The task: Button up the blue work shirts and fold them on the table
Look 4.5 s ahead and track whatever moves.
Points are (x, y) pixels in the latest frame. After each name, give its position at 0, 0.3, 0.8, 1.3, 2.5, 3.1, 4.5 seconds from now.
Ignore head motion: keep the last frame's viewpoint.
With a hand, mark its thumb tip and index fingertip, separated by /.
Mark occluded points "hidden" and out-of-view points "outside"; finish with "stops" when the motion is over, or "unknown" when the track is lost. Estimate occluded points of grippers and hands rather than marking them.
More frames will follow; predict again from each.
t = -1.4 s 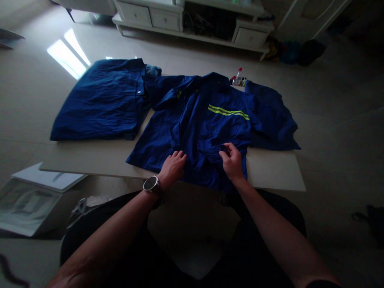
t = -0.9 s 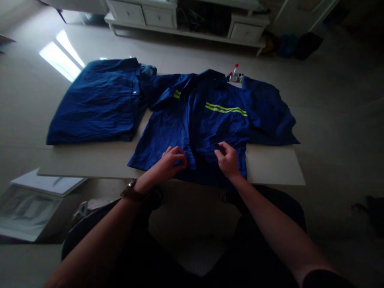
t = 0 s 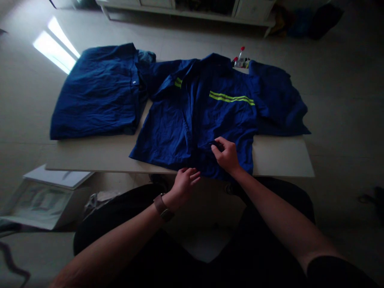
left hand: (193, 168)/(191, 167) (189, 166)/(186, 164) (193, 161)/(191, 161) (191, 158)/(186, 161) (187, 157)/(179, 159) (193, 161)/(189, 160) (196, 163)/(192, 164)
right hand: (212, 145)/(214, 149) (210, 146)/(212, 150) (222, 143)/(220, 143) (199, 166)/(201, 169) (202, 151)/(206, 156) (204, 152)/(207, 156) (193, 160)/(198, 162)

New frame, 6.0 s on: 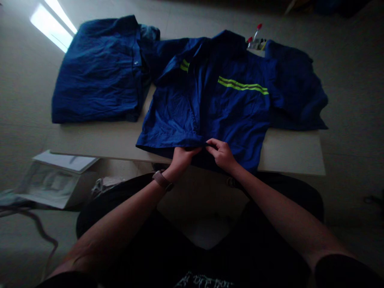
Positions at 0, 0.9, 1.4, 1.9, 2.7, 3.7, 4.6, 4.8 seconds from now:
blue work shirt with yellow reflective stripes: (210, 100) (209, 101) (209, 104) (212, 105) stops
left hand: (202, 148)/(199, 142) (187, 151)/(189, 143) (187, 150)/(183, 154) (209, 142)/(208, 143) (190, 137)/(189, 136) (206, 141)/(208, 140) (211, 141)/(208, 142) (209, 140)/(207, 141)
right hand: (204, 148)/(204, 150) (208, 146)/(200, 140) (210, 144)/(203, 143) (215, 143)/(214, 146) (215, 141)/(210, 142) (210, 143)/(212, 136) (212, 141)/(210, 138) (212, 142)/(209, 139)

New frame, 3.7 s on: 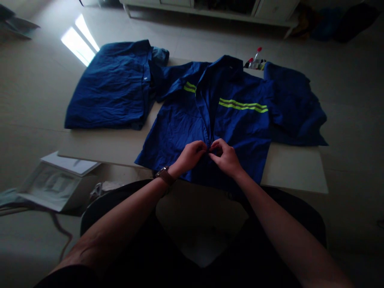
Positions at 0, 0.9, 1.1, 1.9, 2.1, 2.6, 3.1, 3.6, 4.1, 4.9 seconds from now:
left hand: (204, 152)/(206, 151) (209, 152)/(207, 153) (207, 152)/(206, 152) (206, 151)/(200, 146) (207, 153)/(202, 149) (211, 152)/(205, 159) (208, 150)/(206, 153) (207, 157)/(206, 157) (202, 168)/(198, 170) (204, 143)/(202, 142)
right hand: (208, 154)/(211, 148) (210, 153)/(208, 149) (210, 153)/(208, 151) (210, 154)/(207, 151) (210, 153)/(207, 154) (209, 154)/(206, 156) (210, 150)/(209, 150) (210, 149)/(215, 145) (218, 152)/(218, 143) (217, 151)/(220, 142)

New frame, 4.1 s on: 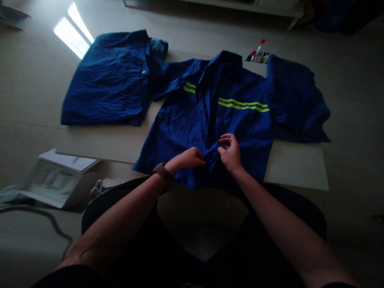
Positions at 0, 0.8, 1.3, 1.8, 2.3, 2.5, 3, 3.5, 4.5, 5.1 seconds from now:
blue work shirt with yellow reflective stripes: (211, 121) (212, 124) (211, 129) (213, 129) (212, 130) (212, 129) (213, 129) (213, 129) (215, 138) (213, 139)
left hand: (203, 165)/(200, 167) (206, 139)/(203, 139) (209, 150)/(207, 145) (209, 147)/(210, 147) (211, 148)/(213, 149) (212, 148)/(214, 148) (218, 144)/(213, 145) (216, 147)/(214, 143) (211, 142)/(209, 140) (202, 139)/(200, 138)
right hand: (220, 149)/(220, 139) (219, 147)/(223, 138) (222, 151)/(214, 145) (220, 145)/(219, 144) (215, 146)/(216, 146) (216, 146)/(216, 147) (216, 147)/(217, 146) (219, 143)/(220, 145) (226, 148)/(223, 144) (223, 147)/(222, 143)

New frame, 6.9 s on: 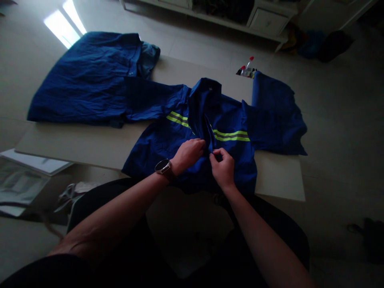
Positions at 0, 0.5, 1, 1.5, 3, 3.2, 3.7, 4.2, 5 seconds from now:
blue work shirt with yellow reflective stripes: (203, 149) (203, 147) (203, 147) (204, 149) (204, 157) (204, 157) (205, 161) stops
left hand: (201, 151)/(205, 151) (201, 152)/(204, 152) (204, 151)/(205, 148) (203, 154)/(204, 149) (205, 143)/(201, 141) (202, 146)/(197, 138) (198, 155)/(201, 145) (201, 148)/(200, 144) (202, 148)/(204, 147)
right hand: (212, 153)/(212, 156) (208, 153)/(205, 154) (207, 152)/(206, 150) (208, 149)/(208, 150) (209, 151)/(210, 150) (212, 151)/(211, 148) (214, 153)/(211, 145) (210, 149)/(211, 143) (210, 154)/(207, 147)

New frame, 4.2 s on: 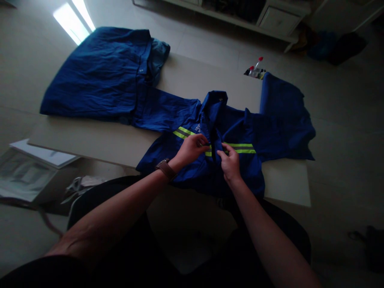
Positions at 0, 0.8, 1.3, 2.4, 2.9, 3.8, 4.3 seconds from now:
blue work shirt with yellow reflective stripes: (212, 162) (212, 164) (212, 165) (212, 166) (211, 166) (212, 168) (214, 173)
left hand: (208, 148)/(207, 145) (210, 148)/(212, 148) (211, 150)/(213, 150) (211, 150)/(212, 149) (214, 150)/(210, 149) (210, 160)/(209, 148) (208, 164)/(208, 156)
right hand: (218, 150)/(218, 144) (217, 155)/(215, 148) (217, 151)/(215, 151) (216, 152)/(215, 151) (216, 152)/(214, 153) (218, 146)/(223, 145) (227, 152)/(230, 142)

